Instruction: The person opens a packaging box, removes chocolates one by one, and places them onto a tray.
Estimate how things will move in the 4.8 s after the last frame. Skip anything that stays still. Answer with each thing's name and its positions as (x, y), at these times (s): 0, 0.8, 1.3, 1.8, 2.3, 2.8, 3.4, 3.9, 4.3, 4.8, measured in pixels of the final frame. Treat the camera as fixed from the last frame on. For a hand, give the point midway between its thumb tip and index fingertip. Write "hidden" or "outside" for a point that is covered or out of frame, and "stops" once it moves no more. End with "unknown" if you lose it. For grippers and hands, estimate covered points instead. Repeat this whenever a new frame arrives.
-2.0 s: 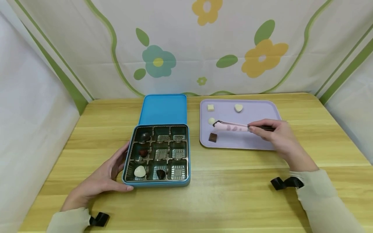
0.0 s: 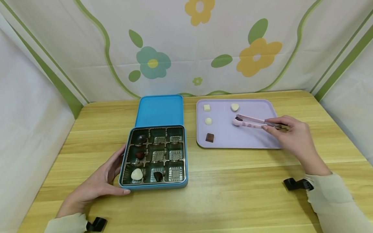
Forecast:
pink paw-shaped tongs: (260, 124) (249, 124) (198, 146) (181, 161) (168, 161) (180, 153) (182, 150) (210, 136) (241, 130) (270, 133)
dark oval chocolate: (159, 176) (159, 176) (159, 176) (159, 176) (153, 171) (158, 162) (159, 158) (184, 139) (214, 128) (245, 130)
right hand: (267, 125) (255, 125) (205, 146) (185, 161) (169, 162) (185, 151) (189, 147) (217, 134) (249, 127) (280, 132)

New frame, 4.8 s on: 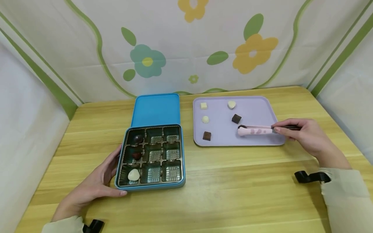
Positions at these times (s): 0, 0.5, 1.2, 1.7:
dark oval chocolate: (242, 127) (239, 137) (238, 132) (237, 136)

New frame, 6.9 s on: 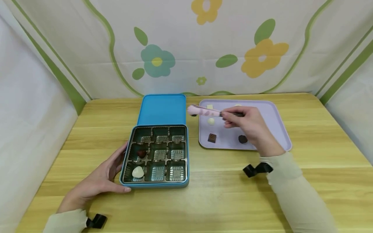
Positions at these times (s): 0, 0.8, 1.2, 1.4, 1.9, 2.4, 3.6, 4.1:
pink paw-shaped tongs: (216, 113) (280, 113) (280, 114) (281, 114) (283, 114) (284, 114) (234, 116) (198, 128)
dark rounded chocolate: (194, 114) (260, 108) stops
right hand: (222, 114) (290, 115) (289, 116) (290, 116) (292, 115) (293, 116) (242, 117) (204, 130)

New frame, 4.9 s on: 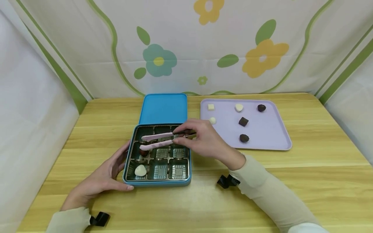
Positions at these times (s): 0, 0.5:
pink paw-shaped tongs: (169, 139) (161, 141)
right hand: (173, 138) (164, 140)

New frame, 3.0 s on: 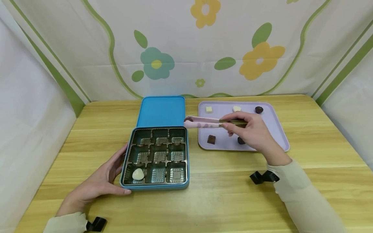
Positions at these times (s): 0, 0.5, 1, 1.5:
pink paw-shaped tongs: (215, 123) (254, 121) (280, 125) (284, 126)
reddish-brown chocolate: (188, 120) (228, 113) (253, 114) (258, 118)
right hand: (224, 124) (263, 123) (290, 128) (295, 129)

